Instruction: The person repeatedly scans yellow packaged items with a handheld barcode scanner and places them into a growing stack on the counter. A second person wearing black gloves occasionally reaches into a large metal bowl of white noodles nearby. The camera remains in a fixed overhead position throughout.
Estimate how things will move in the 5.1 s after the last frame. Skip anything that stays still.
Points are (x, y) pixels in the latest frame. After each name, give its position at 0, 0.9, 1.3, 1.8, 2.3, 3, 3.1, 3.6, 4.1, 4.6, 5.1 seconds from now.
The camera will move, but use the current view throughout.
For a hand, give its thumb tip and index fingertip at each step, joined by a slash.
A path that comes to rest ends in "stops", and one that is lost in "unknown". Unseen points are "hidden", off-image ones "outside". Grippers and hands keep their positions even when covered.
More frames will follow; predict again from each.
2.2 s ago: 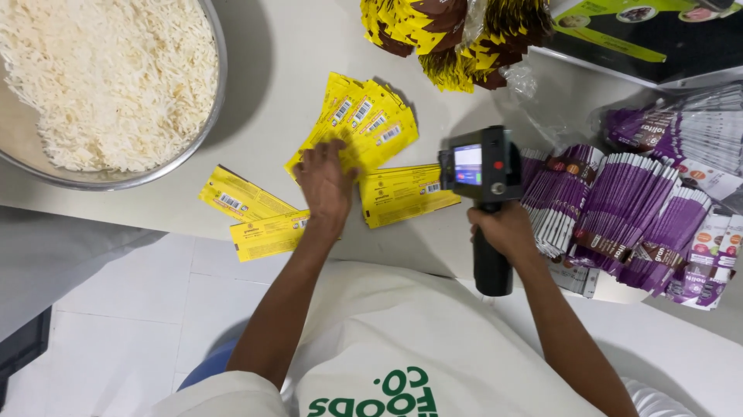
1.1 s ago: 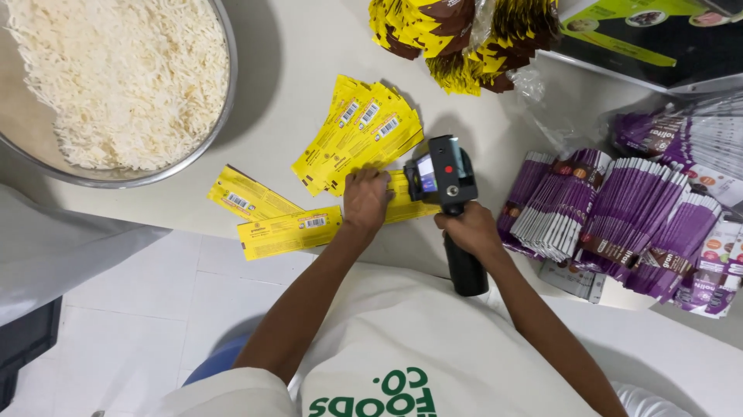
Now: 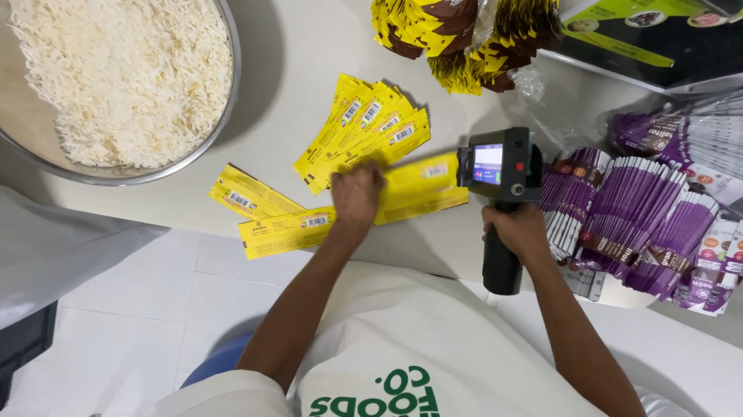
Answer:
black handheld scanner: (504, 195) (486, 194) (469, 196) (520, 196) (513, 200) (482, 197) (497, 196) (464, 199) (465, 198) (500, 195) (469, 200)
yellow packet: (420, 204) (374, 146) (374, 147) hidden hidden hidden hidden hidden hidden hidden hidden
yellow packet: hidden hidden (413, 193) (374, 146) hidden hidden hidden hidden hidden hidden hidden
yellow packet: hidden hidden hidden (420, 189) (392, 156) (379, 155) (379, 155) hidden hidden hidden hidden
yellow packet: hidden hidden hidden hidden (418, 194) (414, 194) (408, 182) (380, 156) hidden hidden hidden
yellow packet: hidden hidden hidden hidden hidden hidden (419, 203) (409, 193) (390, 146) (390, 146) hidden
yellow packet: hidden hidden hidden hidden hidden hidden hidden hidden (411, 195) (401, 160) (384, 151)
left hand: (381, 183)/(378, 179) (370, 176)/(362, 162) (392, 199)/(386, 189) (407, 192)/(401, 183) (378, 156)/(377, 153) (392, 194)/(388, 192) (383, 185)/(381, 179) (395, 196)/(390, 187) (402, 193)/(398, 177) (373, 166)/(370, 156) (394, 198)/(391, 193)
right hand: (471, 214)/(490, 214) (464, 218)/(474, 225) (453, 216)/(465, 212) (487, 215)/(508, 205) (478, 222)/(497, 216) (460, 220)/(471, 221) (470, 218)/(482, 222) (446, 220)/(456, 223) (446, 218)/(453, 223) (474, 216)/(483, 221) (451, 221)/(463, 223)

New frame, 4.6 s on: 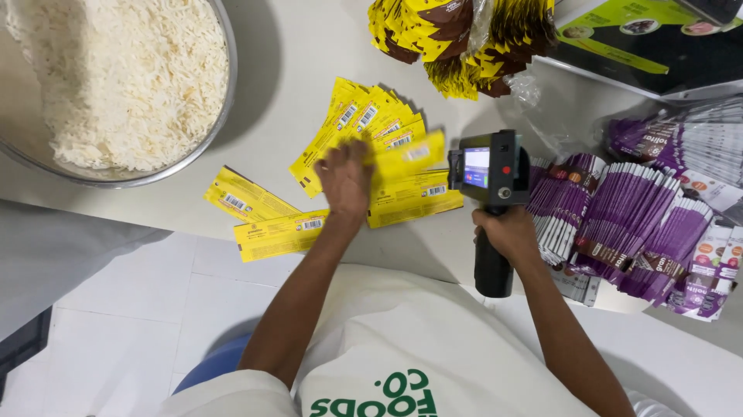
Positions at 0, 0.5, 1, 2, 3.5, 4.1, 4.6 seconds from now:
black handheld scanner: (495, 197) (464, 202) (489, 198) (495, 196) (500, 199) (484, 204) (462, 203)
yellow packet: (396, 161) (379, 152) hidden hidden hidden hidden hidden
yellow packet: (414, 197) (407, 195) (380, 154) hidden hidden hidden hidden
yellow packet: hidden hidden hidden hidden (407, 184) (368, 128) (359, 150)
left hand: (368, 167)/(365, 157) (389, 199)/(386, 193) (393, 202)/(387, 194) (367, 164)/(366, 158) (383, 185)/(380, 183) (363, 145)/(362, 137) (392, 199)/(387, 193)
right hand: (468, 218)/(477, 223) (446, 222)/(458, 224) (461, 218)/(472, 224) (470, 215)/(478, 222) (474, 220)/(483, 225) (461, 223)/(468, 232) (444, 224)/(457, 226)

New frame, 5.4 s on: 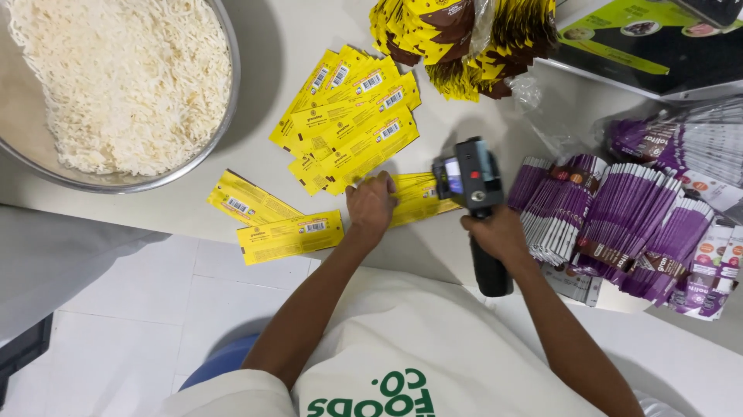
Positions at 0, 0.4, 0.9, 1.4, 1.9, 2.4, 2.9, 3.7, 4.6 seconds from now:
black handheld scanner: (479, 203) (457, 206) (493, 200) (474, 201) (511, 198) (461, 206) (497, 197) (511, 196) (510, 199)
yellow packet: (413, 197) (367, 152) hidden hidden hidden hidden hidden hidden hidden
yellow packet: hidden (403, 200) (381, 157) (370, 150) hidden hidden hidden hidden hidden
yellow packet: hidden hidden (415, 199) (413, 196) (370, 152) hidden hidden hidden hidden
yellow packet: hidden hidden hidden hidden (414, 197) (369, 147) hidden hidden hidden
yellow packet: hidden hidden hidden hidden hidden (406, 199) (387, 171) (363, 149) hidden
yellow packet: hidden hidden hidden hidden hidden hidden (418, 201) (417, 194) (361, 149)
left hand: (394, 201)/(390, 194) (395, 200)/(390, 193) (362, 175)/(357, 159) (393, 203)/(389, 193) (391, 198)/(388, 194) (395, 200)/(388, 190) (359, 178)/(353, 166) (392, 197)/(392, 186) (393, 196)/(388, 190)
right hand: (458, 223)/(472, 223) (442, 228)/(449, 231) (469, 220)/(478, 226) (456, 222)/(467, 225) (488, 215)/(499, 220) (445, 228)/(456, 229) (477, 215)/(483, 223) (486, 217)/(498, 217) (487, 218)/(500, 219)

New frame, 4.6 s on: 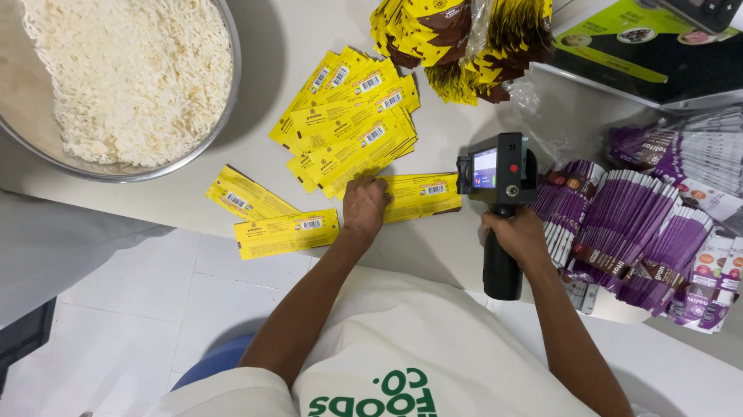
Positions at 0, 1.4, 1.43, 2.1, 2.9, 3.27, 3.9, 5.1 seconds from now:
black handheld scanner: (503, 200) (476, 197) (482, 196) (499, 202) (446, 202) (471, 197) (441, 205) (490, 200)
yellow packet: hidden (410, 197) (410, 197) (359, 142) hidden hidden hidden hidden
yellow packet: hidden hidden hidden (408, 195) (355, 142) hidden hidden hidden
yellow packet: hidden hidden hidden hidden (395, 198) (405, 196) (365, 152) hidden
right hand: (479, 219)/(492, 220) (450, 219)/(460, 221) (453, 219)/(465, 220) (464, 226)/(480, 222) (426, 224)/(438, 225) (447, 217)/(459, 218) (427, 224)/(435, 224) (458, 220)/(476, 220)

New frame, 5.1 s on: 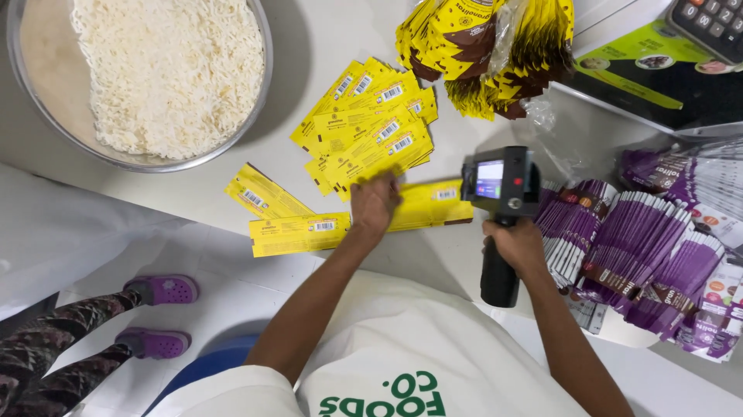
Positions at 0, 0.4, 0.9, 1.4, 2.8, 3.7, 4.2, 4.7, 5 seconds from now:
black handheld scanner: (504, 211) (461, 211) (508, 210) (514, 216) (453, 215) (457, 213) (504, 215) (474, 212) (516, 215)
yellow packet: (421, 198) (386, 156) (386, 156) (386, 156) hidden hidden hidden hidden hidden
yellow packet: hidden (413, 206) (424, 203) (421, 193) hidden hidden hidden hidden hidden
yellow packet: hidden hidden hidden hidden hidden (407, 207) (393, 155) (382, 153) hidden
yellow packet: hidden hidden hidden hidden hidden hidden (424, 207) (419, 205) (420, 192)
left hand: (397, 200)/(394, 195) (405, 202)/(401, 190) (402, 201)/(398, 192) (395, 194)/(393, 189) (402, 203)/(397, 191) (402, 205)/(398, 191) (365, 173)/(359, 156) (399, 205)/(395, 198) (389, 192)/(387, 188)
right hand: (471, 228)/(488, 230) (441, 230)/(453, 232) (479, 235)/(491, 232) (486, 234)/(494, 239) (437, 234)/(450, 232) (439, 233)/(450, 232) (474, 235)/(490, 231) (454, 230)/(466, 228) (491, 232)/(506, 232)

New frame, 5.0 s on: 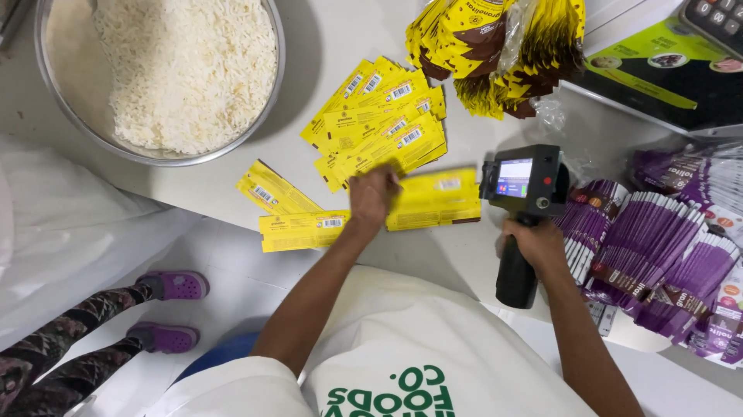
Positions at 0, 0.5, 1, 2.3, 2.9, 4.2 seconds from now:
black handheld scanner: (524, 212) (470, 210) (500, 214) (481, 211) (465, 214) (522, 219)
yellow packet: (427, 189) (391, 154) hidden hidden hidden hidden
yellow packet: (433, 214) (422, 204) (390, 148) hidden hidden hidden
yellow packet: hidden hidden hidden (425, 204) (386, 143) hidden
left hand: (397, 188)/(395, 185) (410, 199)/(408, 190) (387, 174)/(383, 163) (412, 201)/(408, 190) (411, 204)/(407, 195) (387, 173)/(384, 169)
right hand: (499, 228)/(513, 229) (449, 229)/(464, 228) (472, 231)/(482, 235) (460, 229)/(474, 229) (449, 231)/(461, 232) (489, 239)/(505, 235)

